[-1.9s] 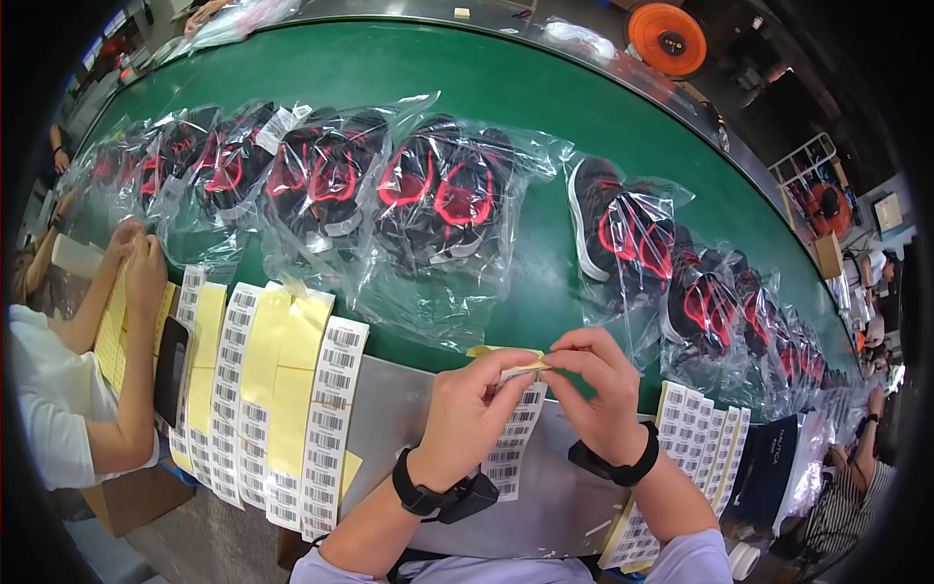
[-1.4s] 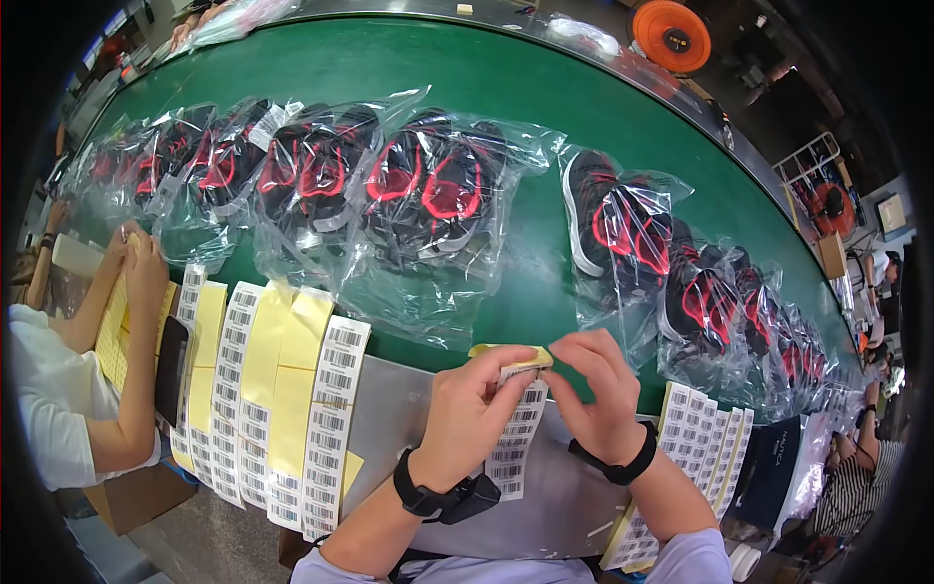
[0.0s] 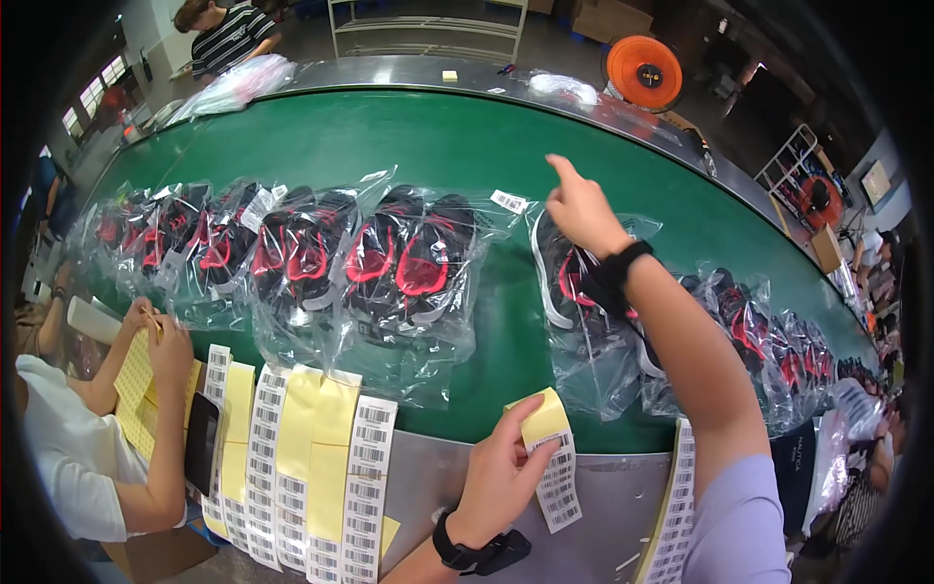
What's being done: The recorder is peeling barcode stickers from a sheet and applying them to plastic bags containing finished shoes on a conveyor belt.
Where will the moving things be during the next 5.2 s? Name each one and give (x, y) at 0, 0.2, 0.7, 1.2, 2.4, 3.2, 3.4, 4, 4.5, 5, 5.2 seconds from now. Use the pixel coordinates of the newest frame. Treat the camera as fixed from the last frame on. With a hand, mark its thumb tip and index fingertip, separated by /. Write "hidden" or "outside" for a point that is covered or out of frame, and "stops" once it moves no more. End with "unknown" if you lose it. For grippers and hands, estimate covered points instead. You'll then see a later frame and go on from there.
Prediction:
barcode sticker strip with yellow backing: (550, 454) (563, 457) (556, 453) (561, 447) (608, 453) (615, 452) (620, 452) (614, 450) (636, 469) (648, 461) (634, 455)
bagged pair of black and red shoes: (584, 285) (591, 278) (533, 292) stops
bagged pair of black and red shoes: (686, 314) (686, 314) (686, 314) (686, 314) (686, 314) (658, 321) (654, 325) (601, 307) stops
white barcode sticker: hidden hidden hidden hidden (630, 233) (607, 211) stops
white barcode sticker: hidden hidden hidden hidden hidden hidden hidden hidden (628, 449) (641, 450) (679, 377)
left hand: (553, 447)/(538, 401) (561, 454)/(552, 406) (556, 454)/(543, 408) (558, 451)/(548, 411) (601, 453)/(588, 407) (610, 458)/(600, 411) (616, 455)/(604, 410) (600, 448)/(597, 416) (629, 457)/(633, 441) (642, 459)/(640, 425) (632, 448)/(621, 410)
right hand: (554, 204)/(553, 172) (601, 274)/(612, 238) (592, 241)/(595, 240) (606, 283)/(607, 290) (627, 229)/(632, 234) (687, 285)/(688, 265) (675, 335)/(683, 308) (647, 361)/(653, 332) (653, 448)/(657, 442) (669, 450)/(677, 446) (697, 377)/(703, 369)

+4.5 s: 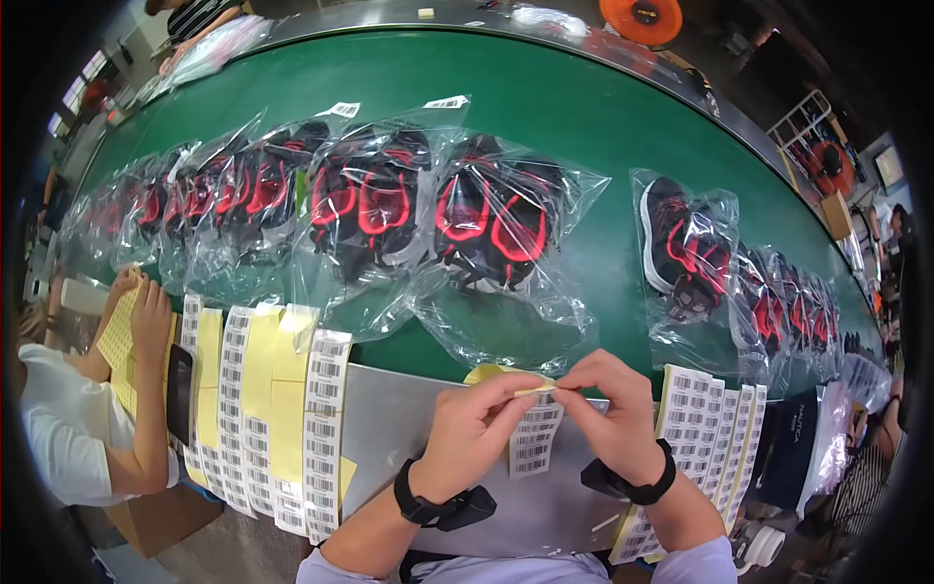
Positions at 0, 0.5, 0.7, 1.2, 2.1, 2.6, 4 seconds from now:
barcode sticker strip with yellow backing: (536, 418) (554, 409) (539, 400) (560, 397) (588, 399) (607, 409) (635, 383)
bagged pair of black and red shoes: (493, 215) (493, 215) (493, 215) (494, 223) (514, 214) stops
bagged pair of black and red shoes: (686, 251) (686, 251) (686, 251) (686, 251) (702, 248) (627, 221) (615, 219)
white barcode sticker: (534, 391) (553, 395) (603, 303) (617, 172) (602, 189) hidden hidden
left hand: (527, 401)/(534, 381) (550, 406)/(547, 362) (535, 391)/(521, 341) (556, 399)/(541, 350) (584, 401)/(571, 351) (596, 408)/(588, 360) (620, 405)/(602, 352)
right hand: (560, 393)/(564, 385) (582, 398)/(588, 393) (622, 301)/(631, 291) (601, 218)/(619, 187) (704, 214)/(712, 194) (628, 237)/(640, 220) (697, 322)/(703, 319)

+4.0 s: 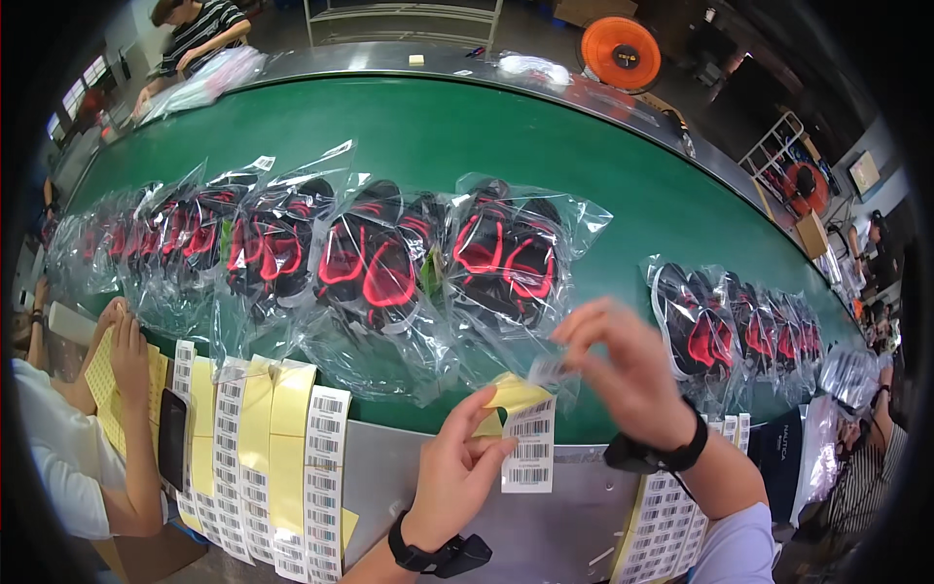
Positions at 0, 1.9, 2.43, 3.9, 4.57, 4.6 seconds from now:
barcode sticker strip with yellow backing: (527, 425) (579, 441) (604, 448) (585, 428) (590, 429) (593, 429)
white barcode sticker: (547, 369) (609, 219) stops
white barcode sticker: hidden (573, 428) (601, 440) (651, 266) (644, 259) (644, 259)
left hand: (510, 448)/(488, 392) (559, 451)/(555, 420) (589, 454)/(583, 417) (587, 444)/(569, 399) (595, 445)/(583, 403) (596, 445)/(586, 403)
right hand: (576, 355)/(582, 351) (647, 394)/(660, 363) (628, 446)/(636, 441) (667, 267)/(670, 269) (703, 269)/(705, 256) (718, 277)/(721, 264)

